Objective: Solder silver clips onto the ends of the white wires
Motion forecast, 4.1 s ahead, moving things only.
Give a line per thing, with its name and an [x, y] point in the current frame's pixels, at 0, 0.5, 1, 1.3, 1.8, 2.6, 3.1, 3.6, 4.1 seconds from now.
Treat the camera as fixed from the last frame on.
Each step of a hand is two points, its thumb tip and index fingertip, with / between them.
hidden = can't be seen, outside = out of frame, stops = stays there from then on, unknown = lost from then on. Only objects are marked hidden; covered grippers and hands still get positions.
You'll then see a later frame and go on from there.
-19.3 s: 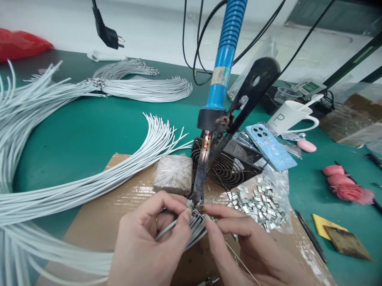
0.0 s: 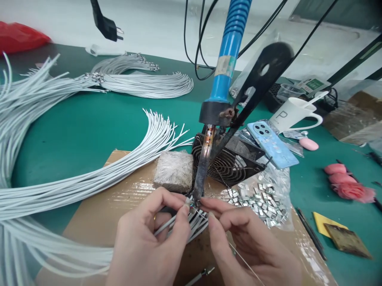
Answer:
left hand: [189, 205]/[186, 215] [191, 205]/[187, 215] [190, 205]/[186, 215] [188, 203]/[186, 214] [189, 203]/[186, 214] [192, 206]/[186, 216] [204, 196]/[186, 197] [190, 204]/[187, 215] [190, 206]/[185, 216]

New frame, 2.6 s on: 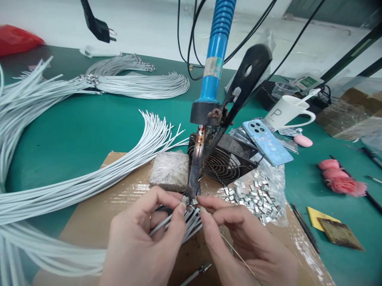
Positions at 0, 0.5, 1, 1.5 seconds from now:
left hand: [187, 205]/[181, 215] [197, 195]/[181, 197] [185, 204]/[182, 215] [185, 205]/[180, 216]

